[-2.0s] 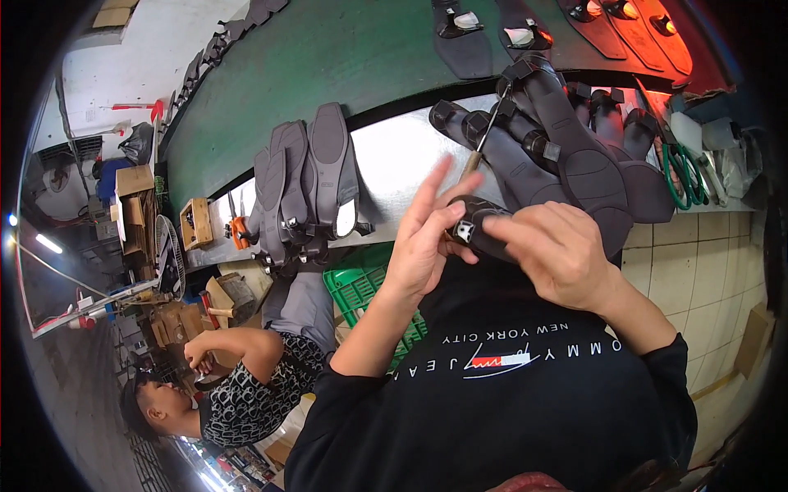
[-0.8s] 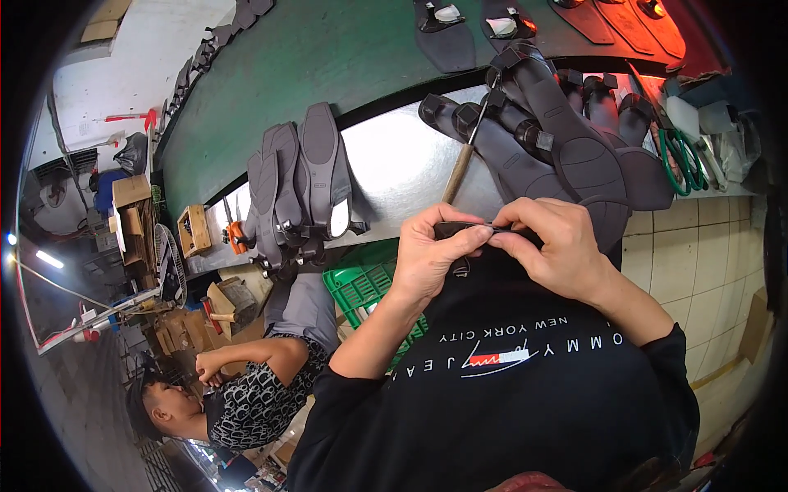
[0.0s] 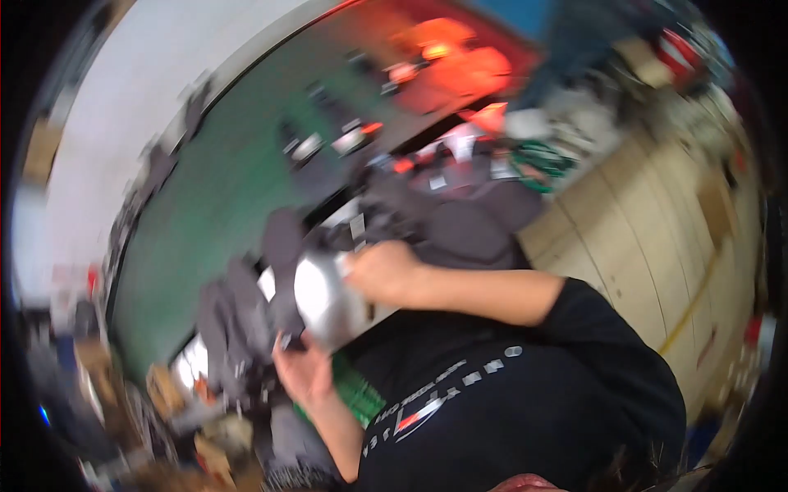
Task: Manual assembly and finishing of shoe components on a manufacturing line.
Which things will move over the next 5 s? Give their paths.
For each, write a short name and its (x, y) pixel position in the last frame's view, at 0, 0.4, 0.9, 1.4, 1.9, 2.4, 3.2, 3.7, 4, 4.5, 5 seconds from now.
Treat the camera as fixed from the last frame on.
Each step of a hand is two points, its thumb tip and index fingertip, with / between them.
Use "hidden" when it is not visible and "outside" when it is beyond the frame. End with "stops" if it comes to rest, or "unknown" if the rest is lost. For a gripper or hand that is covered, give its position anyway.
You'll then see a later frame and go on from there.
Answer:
dark sole with attached heel: (283, 264) (246, 256) (337, 184) (361, 218) (398, 226) (405, 234) (329, 204) (319, 207) (337, 228) (334, 239) (214, 349)
metal file with wooden handle: (376, 257) (386, 257) (385, 274) (384, 269) (377, 294) (363, 317) (351, 319) (350, 275) (345, 263) (370, 223) (392, 188)
left hand: (277, 342)/(279, 334) (256, 323)/(259, 314) (316, 275)/(331, 265) (331, 276)/(349, 272) (287, 302)/(344, 284) (276, 304)/(342, 290) (278, 286)/(324, 283) (302, 272)/(331, 252) (334, 272)/(345, 255) (331, 278)/(333, 256) (212, 374)/(218, 369)
right hand: (353, 282)/(361, 267) (386, 283)/(380, 258) (407, 305)/(379, 275) (406, 274)/(379, 259) (396, 298)/(374, 283) (392, 306)/(384, 305) (378, 318)/(383, 316) (366, 308)/(343, 276) (351, 295)/(330, 262) (355, 284)/(331, 254) (417, 199)/(395, 179)

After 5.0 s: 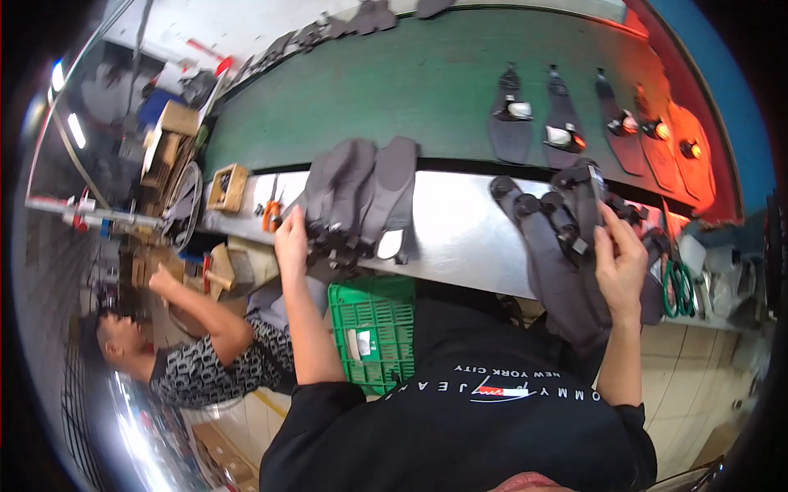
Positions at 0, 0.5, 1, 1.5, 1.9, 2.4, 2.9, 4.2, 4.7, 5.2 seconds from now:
dark sole with attached heel: (319, 191) (336, 176) stops
metal file with wooden handle: (600, 209) (578, 217) (582, 240) stops
dark gray shoe sole: (510, 125) (510, 125) (510, 125) (586, 237) (554, 277) (534, 293) (532, 299) (509, 309) (514, 299) (525, 306)
black heel with white face: (515, 111) (515, 111) (516, 120) (558, 248) (504, 264) (499, 268) (501, 272) (509, 293) (513, 281) (507, 285)
left hand: (300, 208)/(307, 209) (503, 119)/(467, 94) (508, 120)/(499, 109) (543, 248)/(548, 223) (491, 264)/(493, 235) (490, 278)/(496, 250) (490, 288)/(498, 256) (481, 300)/(506, 282) (488, 285)/(512, 257) (496, 293)/(514, 265)
right hand: (601, 231)/(601, 203) (592, 232)/(590, 215) (613, 247)/(614, 224) (621, 240)/(606, 196) (544, 307)/(567, 266) (535, 315)/(544, 273) (538, 316)/(544, 275) (528, 318)/(531, 285) (529, 305)/(528, 294) (523, 325)/(524, 305)

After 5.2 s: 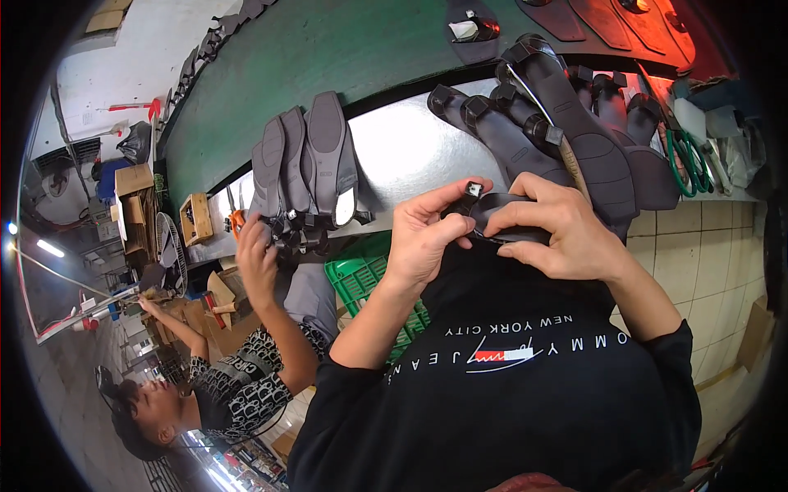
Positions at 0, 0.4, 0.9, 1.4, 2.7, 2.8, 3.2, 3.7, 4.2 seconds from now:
metal file with wooden handle: (559, 135) (559, 135) (559, 135) (559, 135) (559, 135) (559, 135) (559, 135) (572, 92) (470, 217)
dark gray shoe sole: (517, 219) (512, 217) (504, 212) (482, 234) (483, 257) (481, 265) (446, 115) (439, 121) (466, 119)
black heel with white face: (473, 209) (485, 199) (472, 207) (445, 239) (447, 261) (440, 268) (407, 213) (417, 215) (438, 219)
left hand: (469, 221)/(478, 181) (477, 215)/(487, 175) (467, 205)/(476, 173) (437, 205)/(463, 200) (468, 249)/(467, 243) (459, 258)/(457, 249) (387, 191)/(395, 174) (396, 176)/(412, 174) (414, 171)/(438, 175)
right hand: (512, 249)/(503, 227) (508, 234)/(508, 219) (506, 228)/(502, 221) (484, 233)/(492, 218) (491, 259)/(500, 251) (486, 267)/(497, 258) (576, 118)/(564, 91) (602, 136)/(583, 96) (492, 226)/(470, 176)

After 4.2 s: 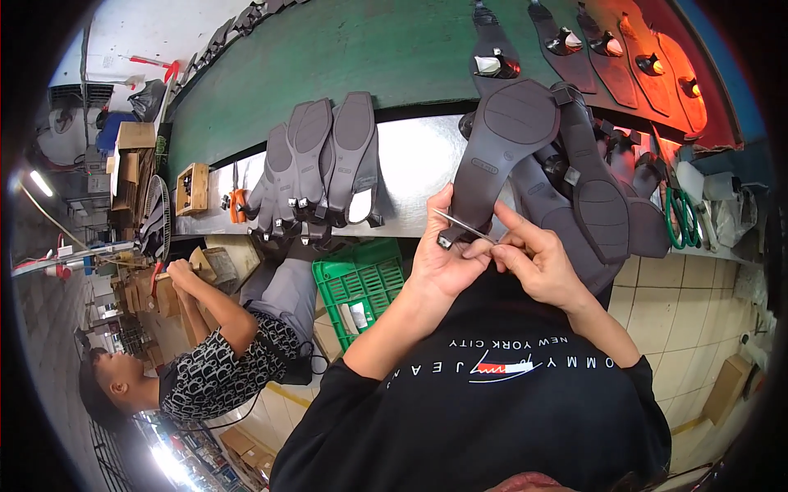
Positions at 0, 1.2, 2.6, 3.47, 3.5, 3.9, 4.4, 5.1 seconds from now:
metal file with wooden handle: (485, 237) (477, 224) (454, 277) (469, 206) (479, 202) (581, 130) (567, 146) (570, 161)
dark gray shoe sole: (497, 148) (491, 183) (437, 120) (444, 136) (420, 132) (258, 170) (285, 134) hidden
black heel with white face: (453, 235) (423, 225) (445, 216) (454, 204) (431, 203) hidden hidden hidden
dark gray shoe sole: (491, 50) (491, 50) (491, 50) (491, 50) (491, 50) (491, 50) (491, 50) (601, 158)
black heel with white face: (495, 66) (495, 66) (495, 66) (495, 66) (495, 66) (495, 66) (482, 59) (543, 183)
left hand: (439, 185)/(462, 194) (344, 211)/(434, 205) (394, 157)/(456, 181) (436, 171)/(448, 178) (413, 169)/(425, 168) (237, 184)/(237, 176) (486, 62)/(450, 42) (520, 215)/(521, 180)
right hand: (504, 249)/(492, 200) (500, 237)/(495, 230) (475, 282)/(480, 280) (478, 228)/(469, 196) (487, 226)/(476, 187) (595, 163)/(583, 137) (580, 168)/(584, 158) (657, 179)/(608, 104)

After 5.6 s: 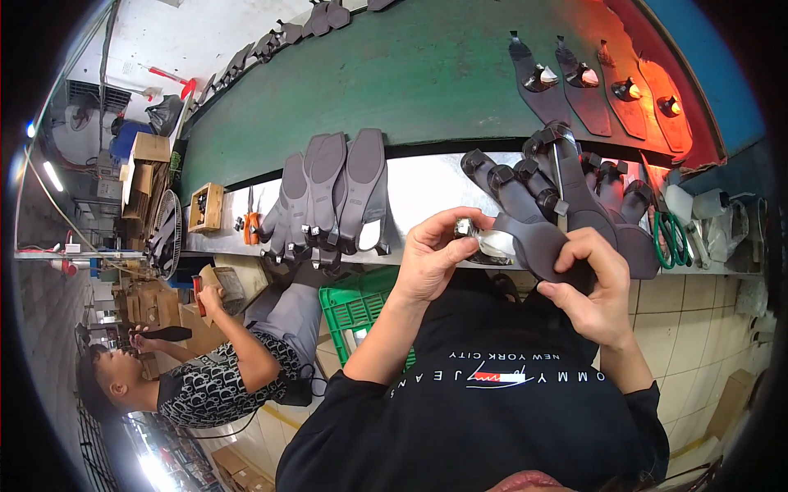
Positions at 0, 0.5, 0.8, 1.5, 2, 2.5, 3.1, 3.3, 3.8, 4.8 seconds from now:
dark gray shoe sole: (539, 247) (529, 265) (527, 268) (524, 268) (512, 274) (507, 284) (510, 275) stops
black heel with white face: (488, 242) (489, 250) (489, 248) (491, 247) (496, 257) (503, 268) (502, 260) (500, 263) (501, 262) (496, 271)
left hand: (473, 245)/(477, 214) (480, 262)/(486, 229) (482, 266)/(488, 232) (482, 270)/(490, 229) (476, 275)/(492, 243) (472, 280)/(502, 258) (479, 266)/(503, 236) (486, 273)/(506, 237) (491, 273)/(507, 237) (487, 255)/(506, 243)
right hand: (546, 292)/(566, 264) (542, 288)/(544, 246) (540, 290)/(541, 249) (538, 288)/(535, 247) (535, 292)/(532, 252) (530, 294)/(526, 258) (527, 281)/(522, 273) (526, 288)/(522, 280) (527, 301)/(526, 284) (528, 284)/(540, 273)

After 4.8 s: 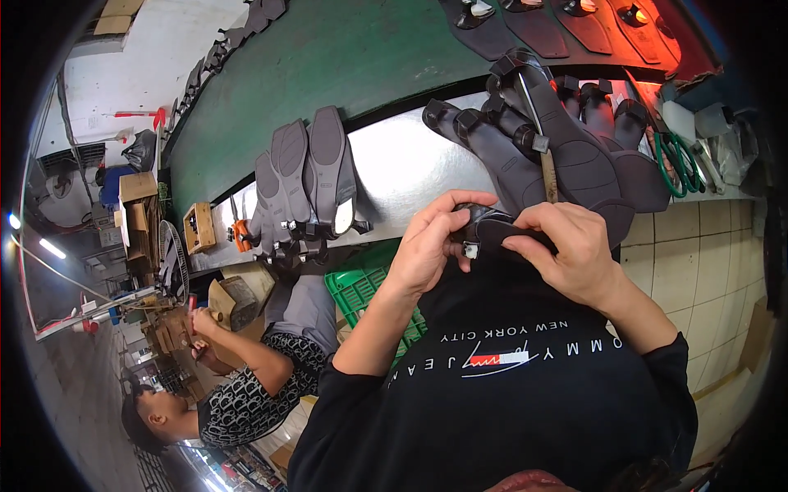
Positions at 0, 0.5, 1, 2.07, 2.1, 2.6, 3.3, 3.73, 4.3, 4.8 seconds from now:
metal file with wooden handle: (542, 143) (542, 143) (542, 143) (492, 204) (491, 210) (503, 179) (502, 182) (465, 224) (470, 206) (454, 250)
dark gray shoe sole: (507, 234) (503, 238) (506, 243) (479, 107) (482, 108) (497, 119) (500, 117) (532, 139) (410, 82) (469, 95)
black heel with white face: (472, 234) (480, 246) (465, 243) (449, 200) (452, 200) (457, 209) (436, 198) (438, 202) (447, 203) (449, 202)
left hand: (463, 215)/(486, 197) (477, 224)/(495, 218) (481, 223)/(488, 215) (424, 157)/(447, 157) (427, 157)/(450, 158) (438, 160)/(460, 167) (375, 160)/(437, 175) (376, 153)/(436, 184) (376, 151)/(437, 164) (408, 127)/(455, 141)
right hand: (515, 240)/(526, 226) (511, 237)/(528, 234) (512, 233)/(521, 222) (515, 222)/(496, 177) (511, 224)/(494, 175) (515, 201)/(492, 175) (515, 199)/(500, 211) (485, 233)/(487, 231) (487, 215)/(493, 215) (474, 266)/(481, 265)

